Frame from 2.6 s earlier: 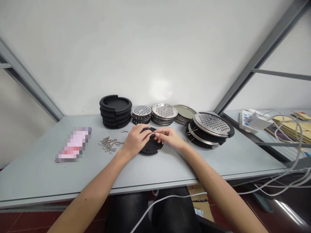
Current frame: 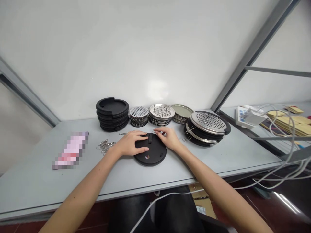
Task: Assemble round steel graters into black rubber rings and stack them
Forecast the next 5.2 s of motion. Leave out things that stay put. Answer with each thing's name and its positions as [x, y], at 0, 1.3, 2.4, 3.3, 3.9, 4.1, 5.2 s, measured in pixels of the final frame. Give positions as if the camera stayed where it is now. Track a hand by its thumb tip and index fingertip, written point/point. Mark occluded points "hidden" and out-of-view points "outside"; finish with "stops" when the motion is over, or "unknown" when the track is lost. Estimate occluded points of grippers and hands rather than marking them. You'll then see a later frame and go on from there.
small metal hook: [156, 131] [147, 131] [146, 130] [146, 130] hidden hidden hidden
left hand: [147, 149]/[150, 138] [146, 136]/[144, 131] [148, 136]/[146, 130] [149, 135]/[146, 130] [148, 135]/[146, 133] stops
right hand: [157, 132]/[153, 131] [149, 132]/[145, 132] [151, 130]/[146, 129] [152, 130]/[146, 130] [152, 131]/[145, 131] [152, 131]/[146, 131] [150, 133]/[147, 133]

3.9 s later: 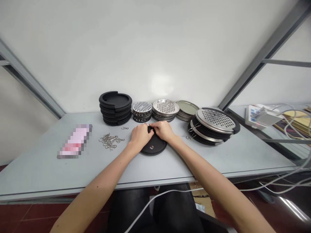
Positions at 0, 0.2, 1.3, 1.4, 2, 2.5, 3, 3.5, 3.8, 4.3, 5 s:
right hand: [155, 127]/[148, 126] [155, 127]/[148, 126] [153, 128]/[149, 128] [153, 129]/[149, 128] [154, 128]/[149, 128] [154, 129]/[148, 128] [153, 129]/[147, 128] [154, 129]/[148, 129] [154, 130]/[150, 131] [157, 127]/[150, 126] [159, 125]/[153, 122]

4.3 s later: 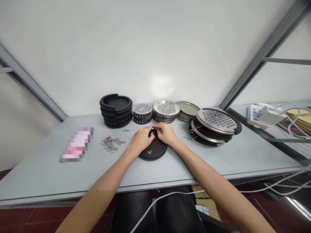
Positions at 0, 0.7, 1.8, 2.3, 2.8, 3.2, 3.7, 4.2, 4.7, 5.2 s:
round steel grater in black rubber holder: [153, 145] [150, 144] [144, 130] [155, 137] [153, 143] [152, 140] [147, 136] [149, 133] [148, 134] [150, 131]
small metal hook: hidden [154, 127] hidden [172, 153] [174, 147] hidden hidden hidden hidden hidden
left hand: [151, 133]/[154, 128] [147, 130]/[148, 129] [130, 130]/[141, 127] [143, 143]/[136, 117] [147, 161]/[153, 141] [150, 158]/[151, 138] [143, 148]/[145, 132] [143, 143]/[143, 127] [144, 143]/[144, 134] [137, 136]/[138, 123]
right hand: [158, 129]/[151, 128] [160, 126]/[153, 123] [152, 130]/[152, 118] [157, 122]/[156, 121] [153, 129]/[152, 131] [154, 128]/[153, 124] [150, 155]/[144, 131] [151, 144]/[147, 131] [148, 150]/[144, 133] [152, 140]/[148, 128]

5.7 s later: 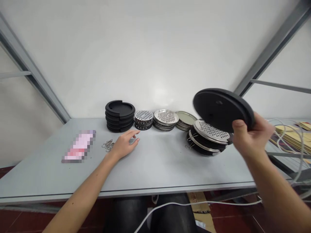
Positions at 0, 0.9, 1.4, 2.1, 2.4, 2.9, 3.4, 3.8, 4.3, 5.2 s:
round steel grater in black rubber holder: [173, 133] [216, 126] stops
left hand: [138, 138]/[140, 132] [137, 139]/[140, 137] [138, 139]/[140, 138] [139, 141]/[143, 135] [139, 140]/[142, 138] [140, 142]/[143, 140] stops

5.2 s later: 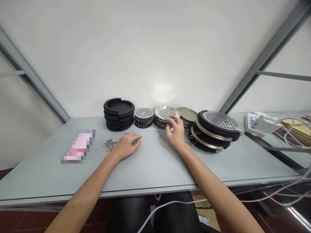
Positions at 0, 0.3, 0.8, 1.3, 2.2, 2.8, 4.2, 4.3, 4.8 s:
right hand: [168, 125]/[165, 121] [169, 125]/[167, 120] [170, 122]/[167, 120] [169, 121]/[167, 120] [177, 118]/[180, 115] [181, 114]/[182, 112] [183, 118]/[182, 112] [183, 118]/[182, 112] [182, 118]/[179, 112]

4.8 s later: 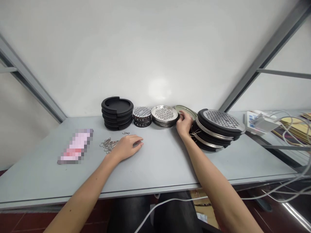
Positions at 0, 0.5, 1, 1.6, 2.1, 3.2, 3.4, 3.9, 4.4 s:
round greenish metal plate: [185, 112] [185, 111] [184, 110] [184, 108] [180, 105] [144, 133] [147, 135] [148, 141] [148, 141]
left hand: [142, 143]/[144, 141] [142, 143]/[144, 141] [142, 143]/[144, 141] [142, 143]/[144, 141] [142, 143]/[144, 141] [128, 132]/[136, 128] [129, 134]/[137, 131] [134, 136]/[139, 133] [140, 142]/[141, 136]
right hand: [182, 117]/[179, 111] [182, 115]/[179, 110] [180, 114]/[177, 111] [182, 115]/[179, 111] [179, 111]/[175, 109] [158, 141]/[151, 140] [157, 142]/[151, 142] [153, 147]/[149, 139] [158, 132]/[158, 126]

